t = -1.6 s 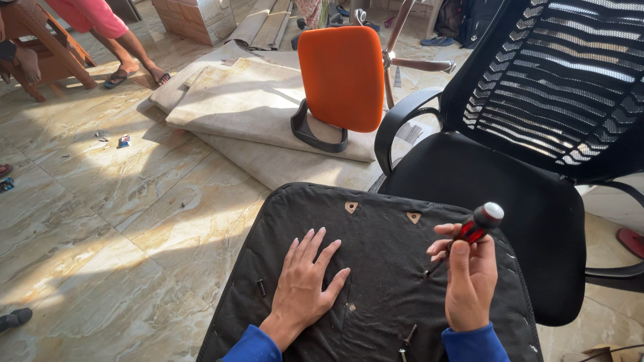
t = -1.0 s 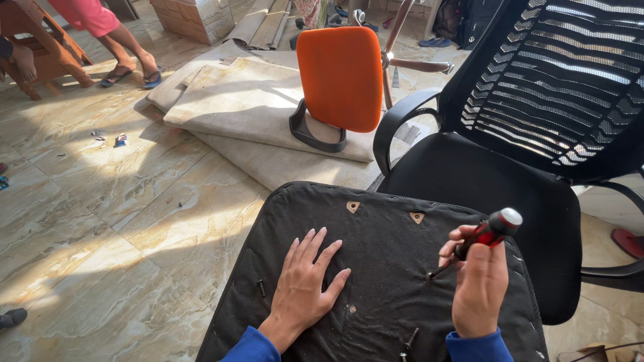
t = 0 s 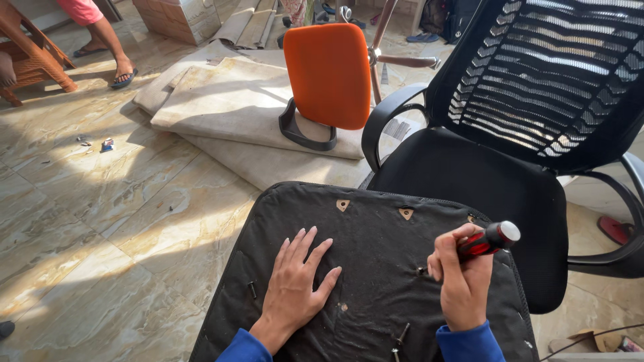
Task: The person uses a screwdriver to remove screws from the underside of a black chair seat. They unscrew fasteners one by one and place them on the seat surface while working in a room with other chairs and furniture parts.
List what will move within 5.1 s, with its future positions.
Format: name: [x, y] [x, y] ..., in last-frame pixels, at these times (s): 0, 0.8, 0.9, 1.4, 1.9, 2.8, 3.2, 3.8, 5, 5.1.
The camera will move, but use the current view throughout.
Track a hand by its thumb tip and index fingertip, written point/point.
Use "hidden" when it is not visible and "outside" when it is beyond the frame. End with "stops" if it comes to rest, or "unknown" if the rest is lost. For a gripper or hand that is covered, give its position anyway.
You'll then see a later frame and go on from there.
red and black screwdriver: [477, 244] [454, 226] [448, 222] [466, 227] [475, 228] [473, 241] [479, 232] [472, 234] [464, 227] [458, 227]
right hand: [446, 236]/[453, 230] [456, 237]/[437, 216] [447, 235]/[434, 217] [465, 235]/[446, 217] [467, 231]/[454, 215] [453, 236]/[454, 223] [463, 230]/[462, 225] [464, 239]/[454, 222] [450, 231]/[440, 221] [461, 232]/[441, 220]

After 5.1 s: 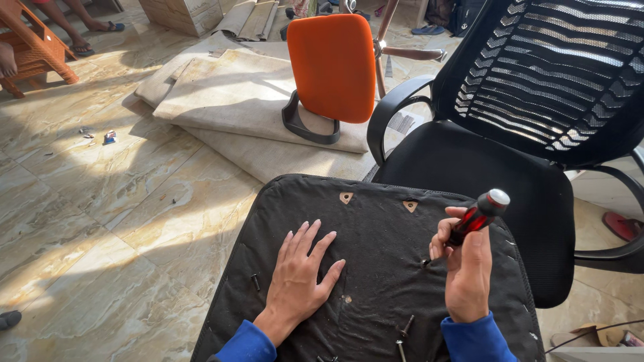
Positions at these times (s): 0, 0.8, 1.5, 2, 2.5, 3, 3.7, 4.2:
red and black screwdriver: [469, 223] [470, 232] [470, 213] [474, 223] [481, 223] [461, 219] [488, 232] [489, 228]
right hand: [472, 228]/[451, 215] [449, 226]/[453, 221] [468, 226]/[458, 208] [476, 229]/[468, 201] [490, 229]/[466, 211] [457, 227]/[447, 207] [459, 220]/[466, 216] [471, 223]/[465, 215]

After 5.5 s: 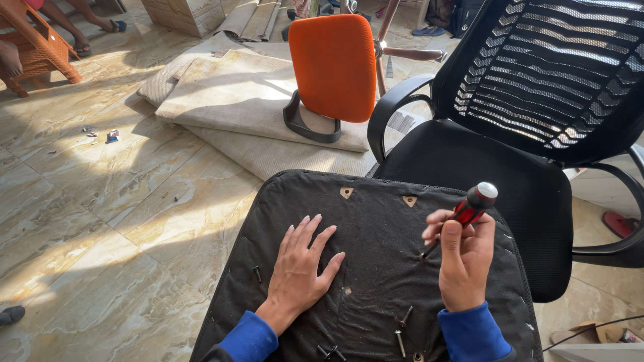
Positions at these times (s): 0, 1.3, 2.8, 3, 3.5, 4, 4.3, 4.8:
red and black screwdriver: [463, 214] [466, 218] [486, 217] [468, 219] [439, 245] [438, 248] [440, 248] [425, 321]
dark metal screw: [406, 316] [406, 316] [406, 316] [406, 316] [406, 316] [406, 316] [406, 316] [411, 330]
left hand: [342, 257]/[332, 227] [341, 256]/[331, 226] [340, 256]/[330, 226] [339, 256]/[329, 227] [339, 255]/[330, 226] [338, 255]/[330, 227] [339, 259]/[337, 236] [343, 280]/[349, 270]
right hand: [455, 223]/[455, 213] [453, 223]/[457, 213] [482, 223]/[471, 202] [444, 213]/[447, 217] [421, 249]/[438, 240] [417, 254]/[436, 246] [419, 250]/[439, 241] [410, 336]/[390, 304]

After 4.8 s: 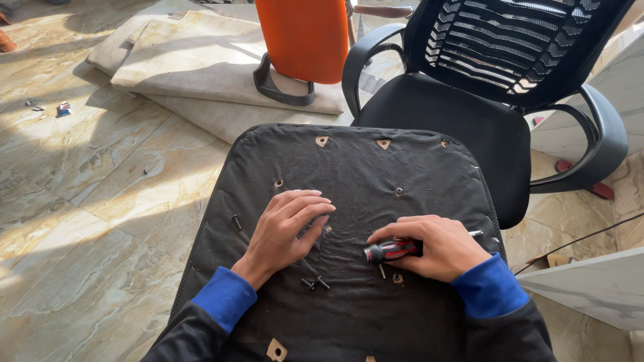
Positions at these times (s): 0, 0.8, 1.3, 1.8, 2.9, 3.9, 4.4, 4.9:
red and black screwdriver: [402, 248] [417, 256] [417, 254] [415, 254] [413, 243] [453, 210] [453, 215] [452, 218]
dark metal screw: [389, 257] [397, 276] [397, 274] [396, 271] [394, 270] [397, 272] [396, 274] [397, 278]
left hand: [326, 220]/[331, 209] [320, 213]/[316, 188] [325, 222]/[326, 200] [391, 280]/[390, 238] [396, 272]/[392, 253] [398, 270]/[394, 255] [397, 272]/[395, 257] [397, 279]/[398, 259]
right hand: [390, 262]/[371, 237] [409, 275]/[402, 276] [406, 271]/[396, 267] [404, 270]/[401, 263] [399, 254]/[405, 229] [454, 224]/[437, 190] [448, 230]/[436, 197] [444, 234]/[438, 201]

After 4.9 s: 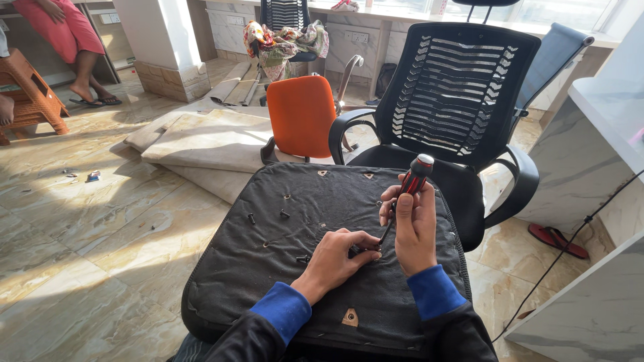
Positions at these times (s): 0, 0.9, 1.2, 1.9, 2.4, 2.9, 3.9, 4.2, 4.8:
red and black screwdriver: [410, 187] [401, 190] [402, 187] [402, 189] [392, 190] [390, 192] [395, 190] [401, 190] [392, 186]
right hand: [404, 194]/[400, 181] [405, 193]/[386, 178] [407, 192]/[386, 182] [397, 195]/[386, 180] [387, 200]/[385, 185] [389, 200]/[376, 189] [394, 199]/[383, 190] [406, 196]/[385, 185] [392, 196]/[378, 189]

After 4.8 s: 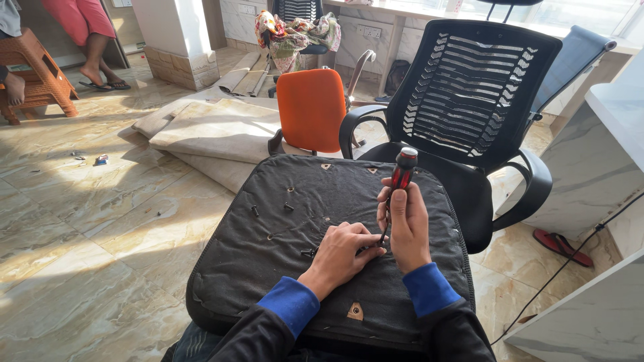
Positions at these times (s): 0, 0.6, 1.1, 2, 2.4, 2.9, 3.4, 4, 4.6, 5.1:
red and black screwdriver: [399, 182] [405, 180] [405, 182] [407, 182] [408, 182] [414, 182] [411, 182] [414, 189] [422, 185] [418, 184]
left hand: [383, 253]/[382, 242] [384, 255]/[381, 235] [386, 260]/[379, 239] [336, 275]/[331, 234] stops
right hand: [399, 191]/[386, 184] [401, 187]/[388, 182] [403, 190]/[389, 178] [409, 187]/[392, 176] [407, 186]/[393, 178] [416, 186]/[397, 177] [415, 189]/[398, 180] [400, 191]/[401, 189] [423, 187]/[405, 178] [423, 188]/[400, 181]

